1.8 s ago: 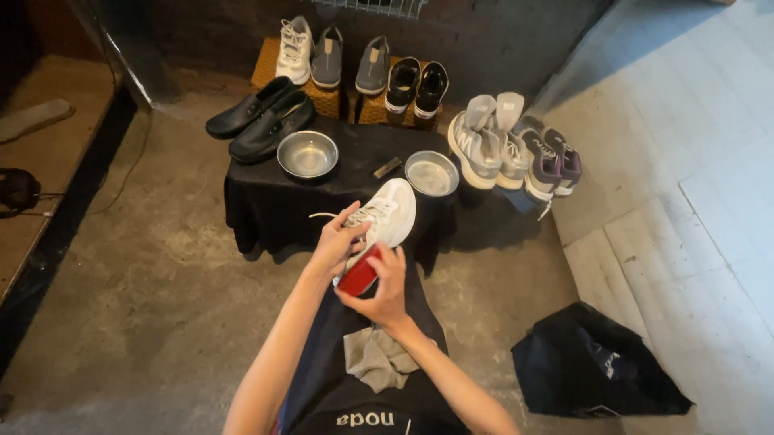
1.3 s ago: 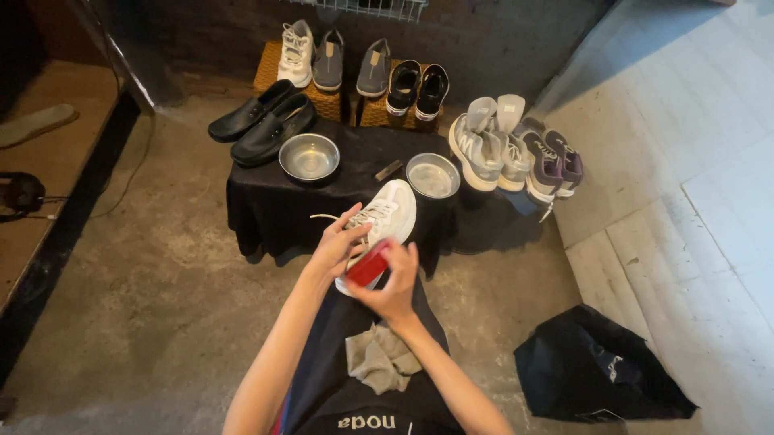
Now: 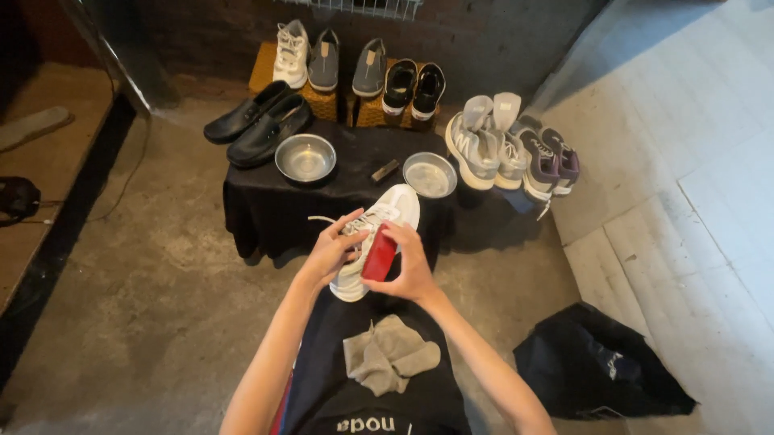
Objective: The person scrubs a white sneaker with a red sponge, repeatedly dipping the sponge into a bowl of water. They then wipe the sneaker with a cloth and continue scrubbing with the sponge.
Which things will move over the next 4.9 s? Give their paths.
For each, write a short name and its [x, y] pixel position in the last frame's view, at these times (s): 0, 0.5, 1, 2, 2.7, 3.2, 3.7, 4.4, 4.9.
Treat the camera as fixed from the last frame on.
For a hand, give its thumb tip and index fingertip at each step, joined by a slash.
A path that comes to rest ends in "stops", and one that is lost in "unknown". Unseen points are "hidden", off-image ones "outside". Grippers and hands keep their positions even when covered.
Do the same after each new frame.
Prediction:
red scrubbing sponge: [380, 254] [383, 255] [402, 236] [419, 211] [409, 227] [408, 219] [422, 208] [412, 234] [421, 238]
left hand: [369, 234]/[362, 212] [369, 236]/[360, 212] [371, 235]/[364, 213] [382, 241]/[375, 217] [372, 238]/[365, 216] [374, 240]/[367, 217] [377, 243]/[370, 220] [381, 242]/[374, 216] [394, 248]/[386, 221]
right hand: [358, 287]/[382, 230] [361, 286]/[386, 231] [379, 263]/[408, 209] [396, 210]/[440, 188] [393, 253]/[408, 204] [388, 233]/[412, 193] [399, 208]/[436, 190] [389, 237]/[426, 215] [399, 240]/[436, 223]

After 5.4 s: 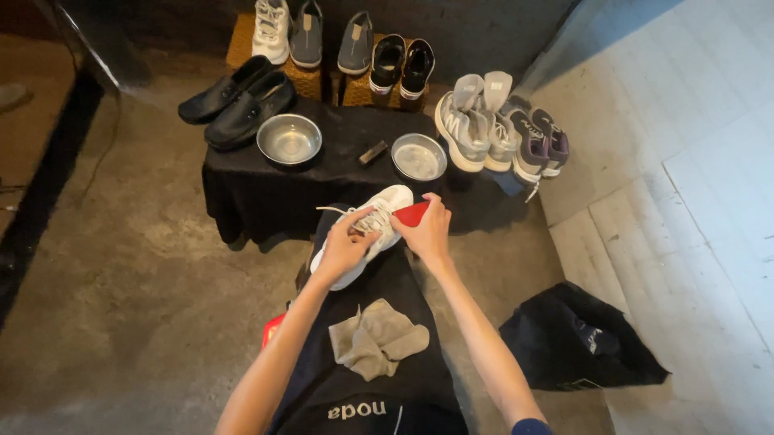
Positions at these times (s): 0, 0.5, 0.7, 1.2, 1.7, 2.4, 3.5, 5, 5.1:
white lace-up sneaker: [364, 233] [364, 237] [360, 236] [348, 233] [348, 234] [351, 235] [357, 236] stops
red scrubbing sponge: [410, 215] [412, 218] [414, 234] [399, 240] [401, 210] [405, 217] [404, 221] [402, 232] [409, 212]
left hand: [380, 236]/[374, 208] [369, 237]/[368, 205] [358, 229]/[363, 196] [362, 232]/[356, 191] [364, 238]/[370, 198] [367, 237]/[375, 203] [371, 237]/[380, 207] [370, 236]/[374, 201] [370, 235]/[373, 200]
right hand: [390, 222]/[425, 197] [395, 236]/[418, 197] [401, 264]/[414, 206] [394, 270]/[387, 208] [393, 243]/[392, 176] [402, 250]/[398, 186] [401, 254]/[397, 187] [401, 267]/[392, 198] [403, 246]/[404, 177]

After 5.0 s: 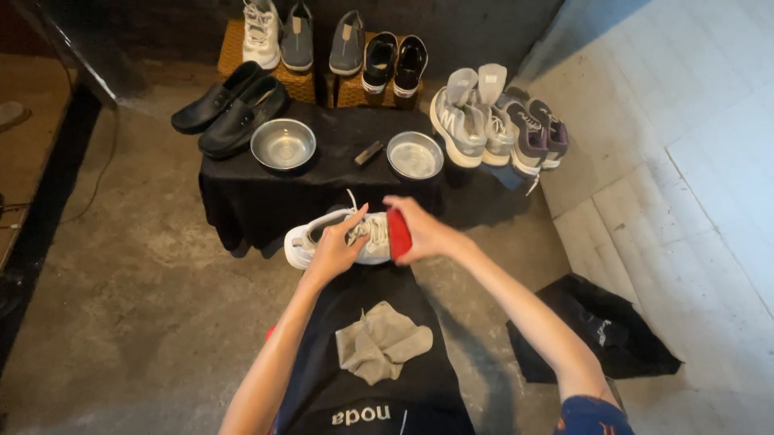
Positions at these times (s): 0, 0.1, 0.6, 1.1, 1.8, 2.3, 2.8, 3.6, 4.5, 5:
red scrubbing sponge: [398, 233] [405, 213] [402, 212] [396, 235] [396, 228] [397, 230] [400, 216] [389, 237] [406, 210] [395, 233]
right hand: [399, 269]/[386, 199] [401, 248]/[398, 177] [400, 246]/[394, 179] [396, 269]/[382, 203] [400, 262]/[381, 193] [399, 265]/[381, 195] [396, 248]/[389, 182] [390, 273]/[380, 211] [397, 244]/[404, 181] [396, 268]/[386, 200]

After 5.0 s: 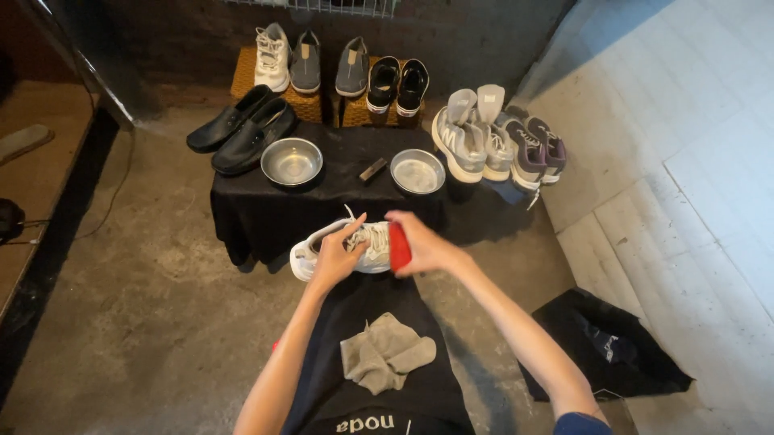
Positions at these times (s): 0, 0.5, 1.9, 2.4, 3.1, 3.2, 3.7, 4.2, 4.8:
red scrubbing sponge: [398, 245] [398, 239] [396, 254] [398, 240] [395, 247] [404, 223] [399, 226] [391, 248] [398, 208]
left hand: [367, 246]/[366, 214] [367, 247]/[368, 215] [369, 246]/[370, 213] [364, 245]/[362, 211] [364, 245]/[359, 210] [363, 243]/[358, 209] [363, 246]/[358, 212] [363, 247]/[360, 213] [350, 236]/[335, 207]
right hand: [399, 279]/[388, 213] [398, 275]/[388, 208] [396, 283]/[381, 230] [399, 272]/[384, 205] [398, 281]/[382, 211] [401, 256]/[398, 190] [397, 259]/[391, 191] [393, 280]/[377, 214] [387, 237]/[399, 175]

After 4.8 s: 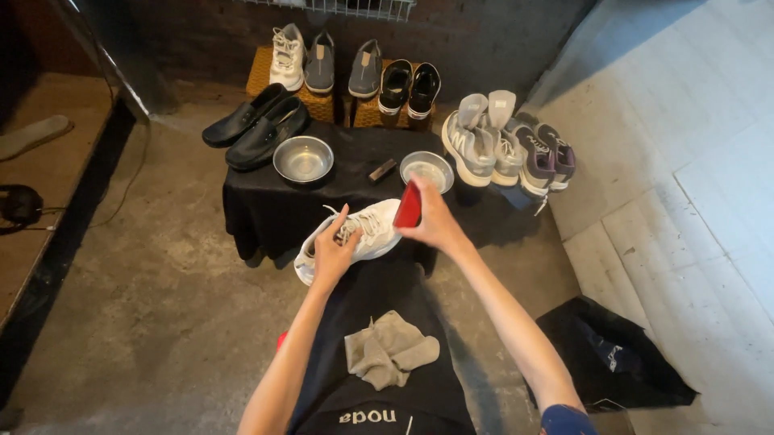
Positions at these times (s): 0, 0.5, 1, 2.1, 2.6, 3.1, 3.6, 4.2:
red scrubbing sponge: [408, 207] [388, 241] [397, 226] [373, 261] [401, 230] [406, 220] [400, 223] [403, 209]
left hand: [359, 233]/[346, 204] [361, 231]/[348, 201] [360, 232]/[348, 203] [362, 233]/[350, 203] [363, 235]/[353, 206] [371, 237]/[362, 206] stops
right hand: [396, 235]/[410, 175] [379, 272]/[385, 210] [380, 252]/[405, 199] [355, 286]/[379, 235] [394, 255]/[400, 202] [406, 250]/[395, 184] [403, 254]/[384, 184] [399, 234]/[393, 175]

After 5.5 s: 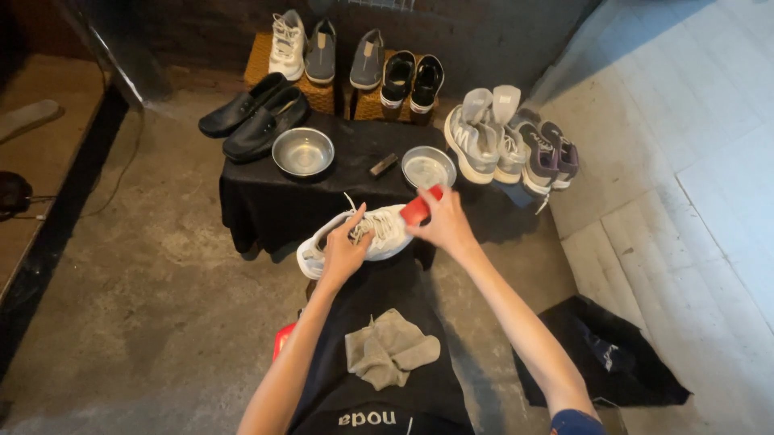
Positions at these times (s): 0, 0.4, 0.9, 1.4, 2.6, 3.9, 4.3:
red scrubbing sponge: [420, 207] [410, 225] [404, 228] [406, 211] [400, 230] stops
right hand: [405, 235]/[419, 191] [407, 255]/[401, 208] [418, 252]/[385, 195] [422, 239]/[392, 179] [416, 253]/[386, 197] [404, 269]/[404, 223] [401, 262]/[410, 222]

